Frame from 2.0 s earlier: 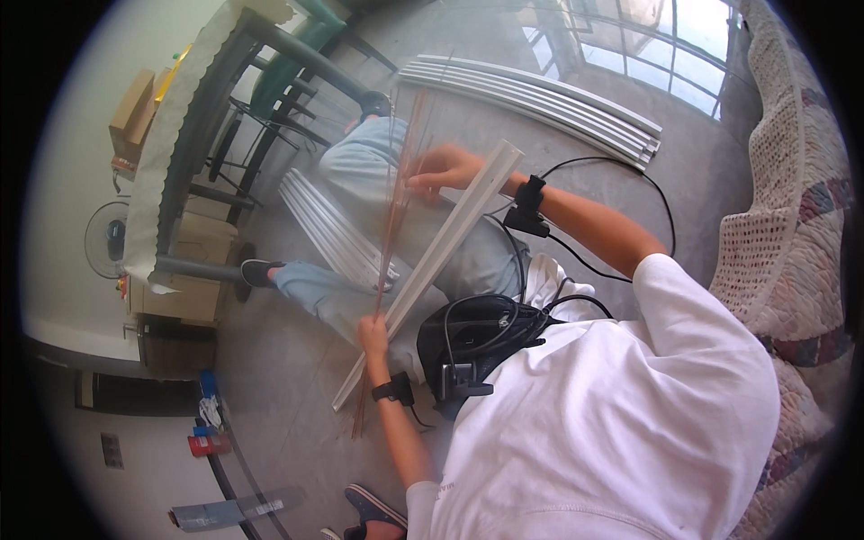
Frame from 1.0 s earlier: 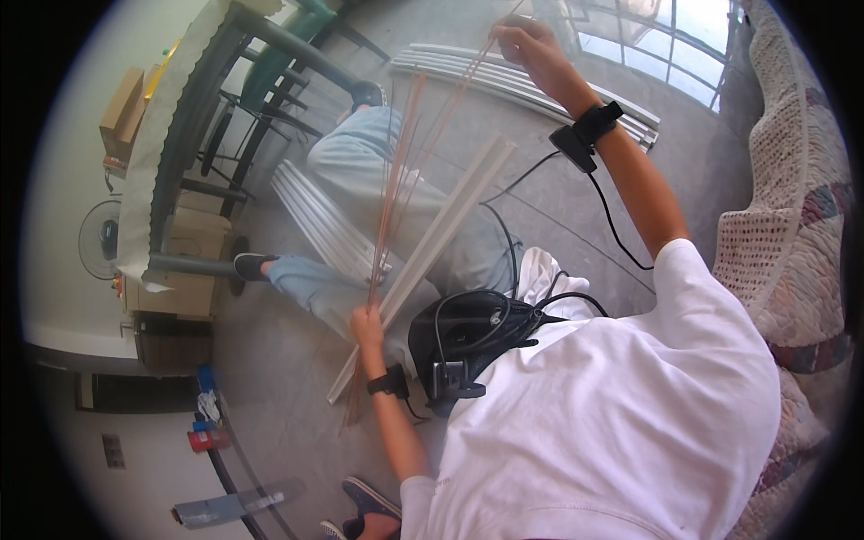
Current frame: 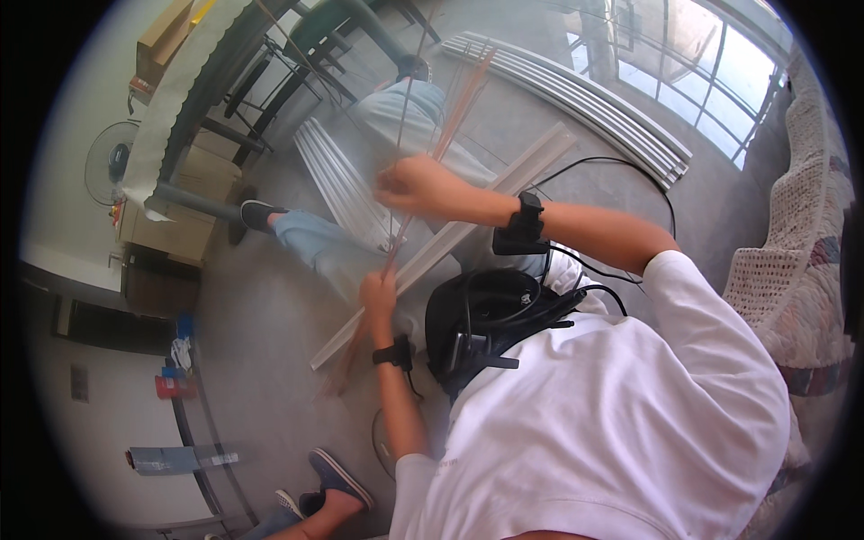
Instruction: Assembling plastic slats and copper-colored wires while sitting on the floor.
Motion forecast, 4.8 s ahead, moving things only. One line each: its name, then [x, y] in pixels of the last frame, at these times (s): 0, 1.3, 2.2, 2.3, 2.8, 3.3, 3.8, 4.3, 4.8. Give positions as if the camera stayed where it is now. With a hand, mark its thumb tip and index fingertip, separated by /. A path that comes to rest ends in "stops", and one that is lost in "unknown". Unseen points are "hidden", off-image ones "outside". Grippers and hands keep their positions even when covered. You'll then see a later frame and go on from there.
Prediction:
bundle of copper wires: [409, 223] [409, 221] [411, 218] [412, 217] [411, 220] [409, 223] [407, 220] [394, 217] [381, 195]
pair of copper wires: [405, 108] [426, 86] [507, 38] [519, 32] [468, 70] [429, 103] [480, 105] [635, 52] [636, 91]
left hand: [394, 258]/[388, 274] [394, 259]/[391, 269] [394, 258]/[392, 270] [394, 259]/[392, 271] [395, 258]/[391, 272] [394, 258]/[389, 275] [392, 262]/[387, 278] [382, 273]/[378, 291] [376, 273]/[373, 288]
right hand: [382, 198]/[392, 195] [411, 51]/[434, 67] unknown

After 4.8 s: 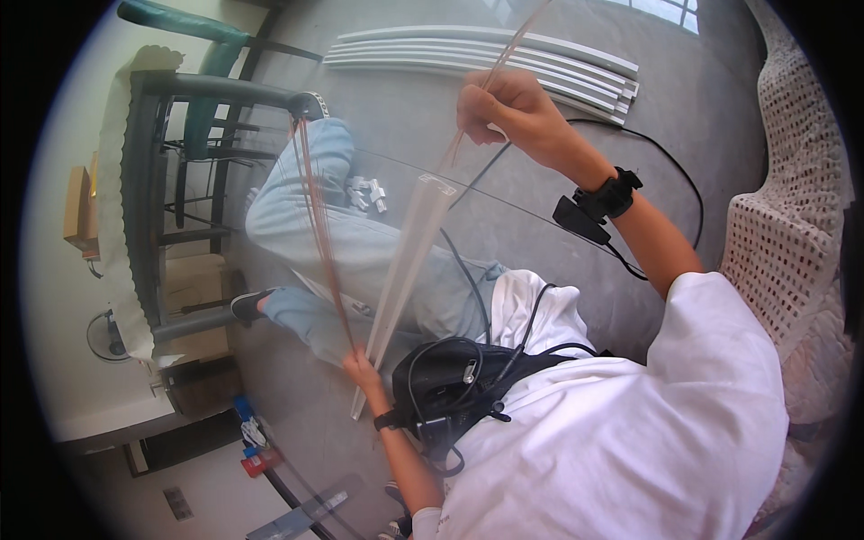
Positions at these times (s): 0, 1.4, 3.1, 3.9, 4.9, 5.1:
bundle of copper wires: [328, 263] [327, 268] [325, 277] [319, 275] [312, 275] [311, 276]
pair of copper wires: [505, 54] [499, 69] [522, 68] [526, 74] [505, 71] [501, 70]
right hand: [466, 92]/[466, 126] [450, 93]/[450, 121] [472, 110]/[480, 143] [475, 113]/[477, 140] [460, 124]/[471, 144] [457, 120]/[463, 138]

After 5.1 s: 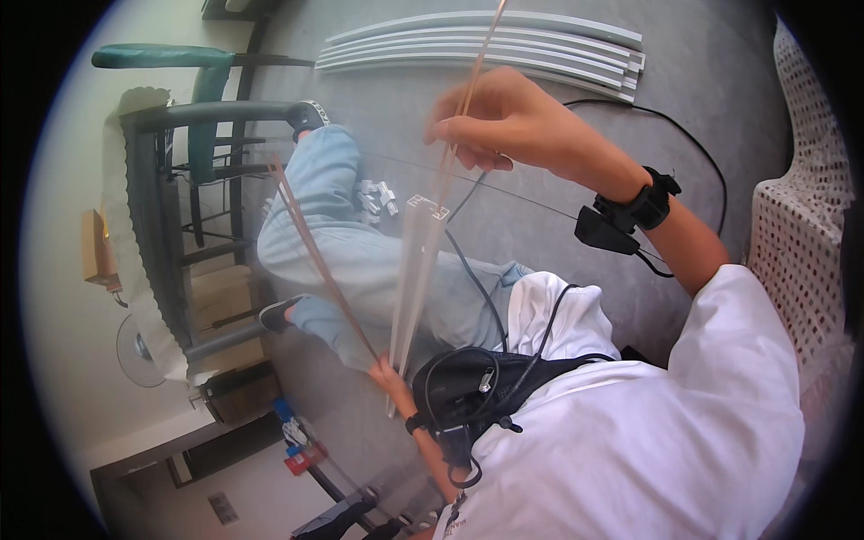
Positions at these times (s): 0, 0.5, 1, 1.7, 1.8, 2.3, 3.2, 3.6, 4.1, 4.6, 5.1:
long white plastic slat: [412, 290] [410, 288] [410, 289] [412, 289] [412, 290] [412, 290] [411, 289] [415, 288] [392, 285] [374, 293] [362, 307]
bundle of copper wires: [331, 282] [329, 280] [328, 277] [331, 278] [331, 278] [329, 276] [328, 276] [325, 279] [285, 301] [256, 334] [249, 362]
pair of copper wires: [478, 63] [495, 72] [490, 72] [477, 66] [478, 67] [475, 67] [466, 65] [487, 67] [470, 9] outside outside
left hand: [382, 350]/[389, 355] [381, 345]/[389, 351] [381, 344]/[389, 352] [383, 346]/[390, 349] [383, 346]/[390, 348] [383, 345]/[391, 349] [381, 345]/[389, 353] [377, 348]/[384, 360] [354, 366]/[365, 369] [344, 392]/[361, 398] [346, 417]/[358, 417]
right hand: [436, 131]/[449, 146] [450, 154]/[459, 166] [460, 137]/[471, 151] [447, 141]/[464, 151] [448, 139]/[465, 151] [446, 138]/[468, 150] [436, 142]/[466, 155] [446, 157]/[469, 172] [413, 149]/[439, 168] [361, 94]/[383, 122] [347, 15]/[362, 60]

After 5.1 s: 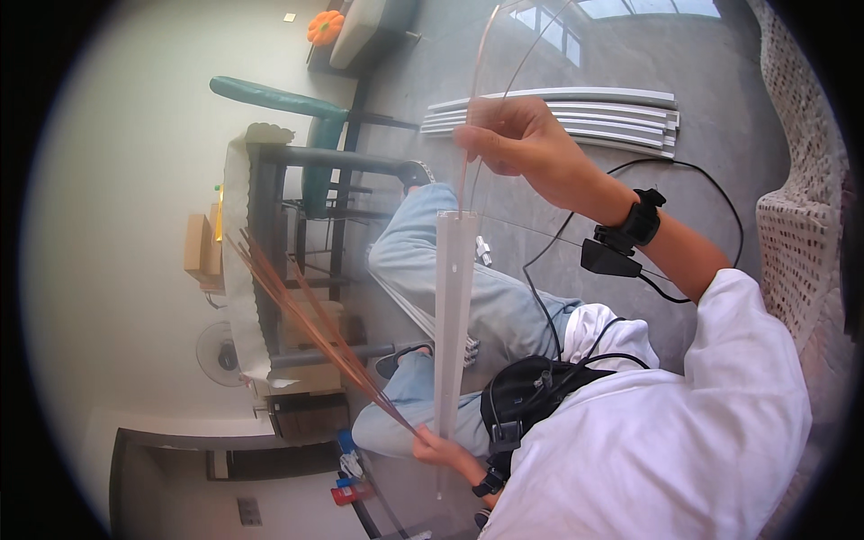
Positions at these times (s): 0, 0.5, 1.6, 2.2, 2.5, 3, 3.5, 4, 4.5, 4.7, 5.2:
long white plastic slat: [451, 335] [450, 334] [457, 337] [459, 337] [461, 337] [459, 335] [460, 336] [435, 390] [435, 385] [434, 383] [438, 362]
bundle of copper wires: [344, 362] [339, 357] [345, 359] [346, 356] [347, 354] [347, 355] [345, 355] [308, 420] [308, 409] stops
pair of copper wires: [487, 81] [498, 84] [504, 90] [507, 91] [509, 93] [509, 92] [506, 93] [476, 90] [482, 90] [481, 90] [470, 97]
right hand: [463, 136]/[469, 153] [472, 121]/[468, 140] [470, 133]/[478, 155] [474, 134]/[482, 156] [476, 134]/[485, 157] [477, 134]/[485, 158] [475, 137]/[486, 159] [429, 171]/[459, 189] [433, 170]/[458, 192] [429, 168]/[458, 185] [432, 191]/[459, 201]

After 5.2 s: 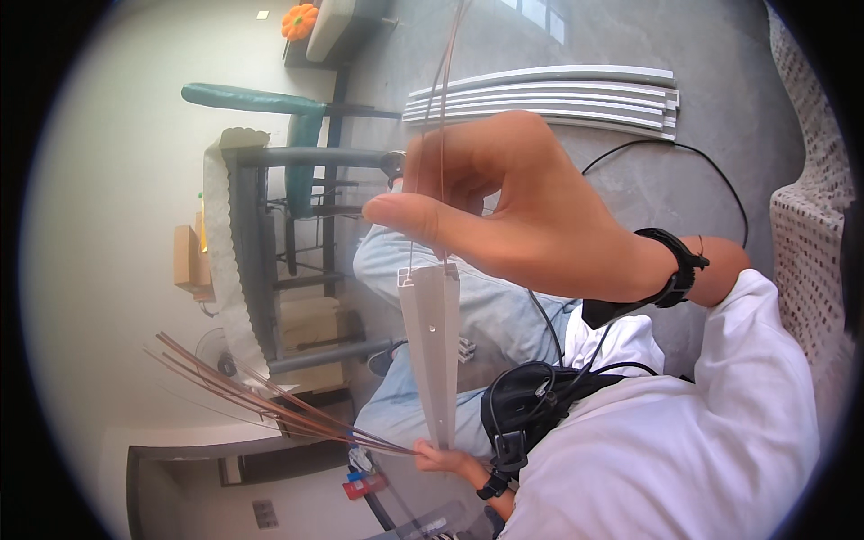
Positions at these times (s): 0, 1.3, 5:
long white plastic slat: [435, 364] [461, 335] [347, 386]
bundle of copper wires: [308, 420] [355, 356] [333, 436]
pair of copper wires: [440, 88] [498, 68] hidden
left hand: [418, 438]/[431, 442] [422, 422]/[430, 427] [331, 428]/[344, 439]
right hand: [398, 214]/[435, 219] [468, 99]/[465, 144] unknown

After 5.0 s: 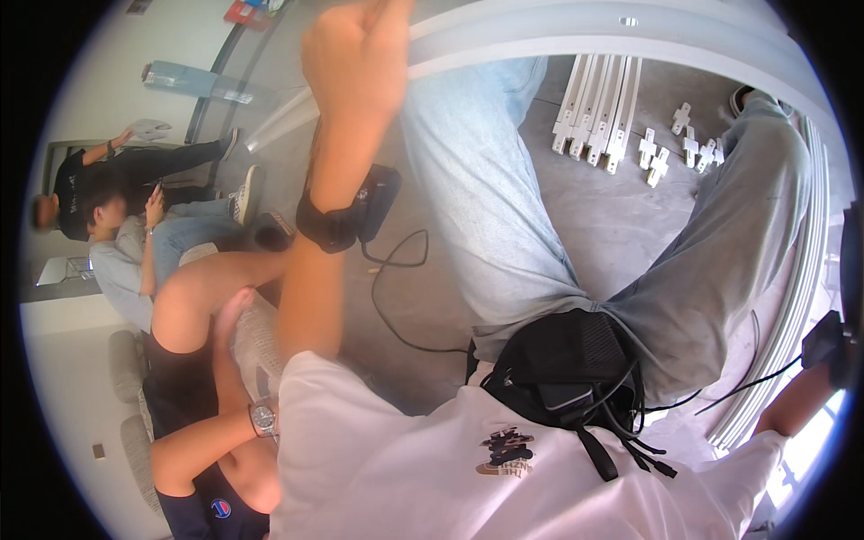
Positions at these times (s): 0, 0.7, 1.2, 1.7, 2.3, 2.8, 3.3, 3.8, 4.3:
long white plastic slat: [553, 30] [616, 62] [689, 34] hidden hidden hidden hidden hidden hidden
bundle of copper wires: [373, 11] outside outside outside outside hidden hidden hidden hidden
left hand: outside/[378, 36] [384, 41]/[370, 75] outside outside unknown

